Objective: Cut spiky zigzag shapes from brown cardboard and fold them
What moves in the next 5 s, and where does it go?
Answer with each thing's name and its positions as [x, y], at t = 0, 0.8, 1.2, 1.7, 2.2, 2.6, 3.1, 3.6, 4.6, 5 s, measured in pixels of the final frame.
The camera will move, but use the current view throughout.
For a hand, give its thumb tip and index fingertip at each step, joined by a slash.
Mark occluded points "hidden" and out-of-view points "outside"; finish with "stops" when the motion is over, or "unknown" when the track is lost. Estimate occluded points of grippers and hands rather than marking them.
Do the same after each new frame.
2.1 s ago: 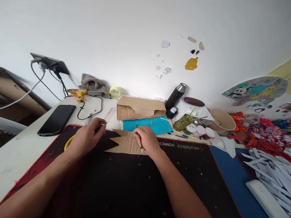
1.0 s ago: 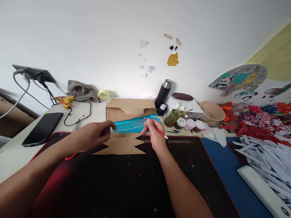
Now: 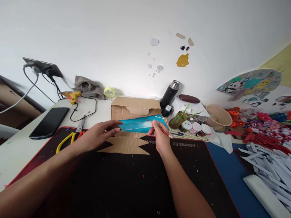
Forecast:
clear plastic ruler: [135, 125] [132, 127] [132, 130] [134, 133] [133, 142] [130, 142] [128, 128] [133, 124] [127, 133] [125, 138]
red pencil: [163, 130] [160, 129] [157, 129] [149, 133] [148, 139] [143, 141] [156, 131] [161, 129] [153, 134] [149, 135]
zigzag-cut brown cardboard piece: [126, 144] [126, 144] [126, 144] [126, 144] [126, 144] [126, 144] [126, 144] [126, 141] [122, 134] [121, 134]
left hand: [122, 129]/[123, 125] [115, 128]/[116, 129] [108, 139]/[116, 136] [125, 151]/[134, 148] [117, 120]/[117, 112] [121, 125]/[120, 121] [110, 125]/[108, 120] [122, 151]/[130, 148] [124, 152]/[128, 141] [123, 151]/[128, 140]
right hand: [153, 119]/[151, 127] [151, 119]/[147, 126] [152, 119]/[145, 124] [139, 129]/[134, 130] [134, 137]/[134, 137] [131, 138]/[130, 139] [146, 125]/[145, 125] [151, 122]/[150, 123] [145, 127]/[144, 127] [142, 130]/[141, 130]

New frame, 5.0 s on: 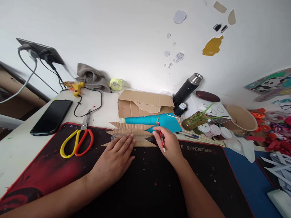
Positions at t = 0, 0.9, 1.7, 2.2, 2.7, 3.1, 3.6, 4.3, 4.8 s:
clear plastic ruler: [134, 139] [134, 138] [133, 146] stops
zigzag-cut brown cardboard piece: [130, 134] [130, 134] [130, 139] stops
left hand: [133, 154]/[138, 141] [135, 157]/[140, 146] [134, 162]/[139, 152] [135, 161]/[140, 147] [135, 161]/[138, 148] [135, 162]/[138, 149] [125, 157]/[137, 148] [121, 155]/[134, 148] [116, 155]/[129, 150]

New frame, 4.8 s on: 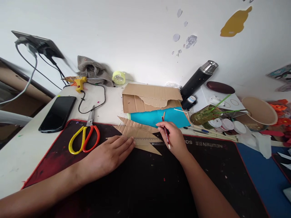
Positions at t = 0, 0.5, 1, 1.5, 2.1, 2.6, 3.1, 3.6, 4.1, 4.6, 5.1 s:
left hand: [123, 151]/[136, 145] [128, 152]/[138, 147] [132, 150]/[139, 143] [135, 154]/[140, 143] [136, 155]/[138, 142] stops

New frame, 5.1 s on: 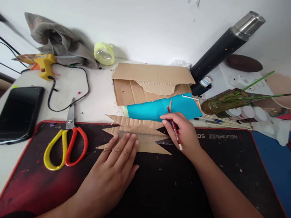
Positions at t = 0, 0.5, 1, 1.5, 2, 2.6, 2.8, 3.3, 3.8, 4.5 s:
red pencil: [175, 128] [181, 127] [196, 127] [186, 127] [185, 127] [184, 128] stops
right hand: [164, 120]/[160, 119] [171, 117]/[166, 116] [189, 118]/[169, 132] [176, 119]/[165, 134] [171, 120]/[164, 133] [169, 120]/[164, 134] [169, 120]/[163, 133] [168, 121]/[162, 134] stops

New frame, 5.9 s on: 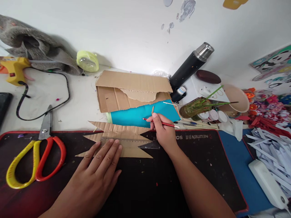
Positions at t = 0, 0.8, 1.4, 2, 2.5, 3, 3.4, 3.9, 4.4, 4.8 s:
red pencil: [161, 123] [164, 123] [164, 125] [166, 125] [166, 124] [166, 125] [169, 125] stops
right hand: [153, 113]/[147, 123] [157, 112]/[149, 122] [156, 115]/[148, 124] [159, 114]/[151, 122] [158, 115]/[150, 123] [158, 114]/[151, 123] [162, 114]/[154, 122] stops

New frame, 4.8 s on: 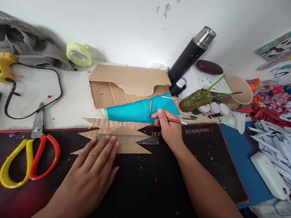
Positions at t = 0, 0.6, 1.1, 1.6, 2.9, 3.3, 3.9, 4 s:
red pencil: [167, 119] [172, 120] [166, 128] [160, 132] stops
right hand: [159, 108]/[152, 118] [164, 107]/[155, 117] [157, 115]/[150, 132] [147, 122]/[142, 137] [148, 121]/[143, 135] [148, 121]/[143, 134] [147, 122]/[143, 137] [147, 122]/[143, 137]

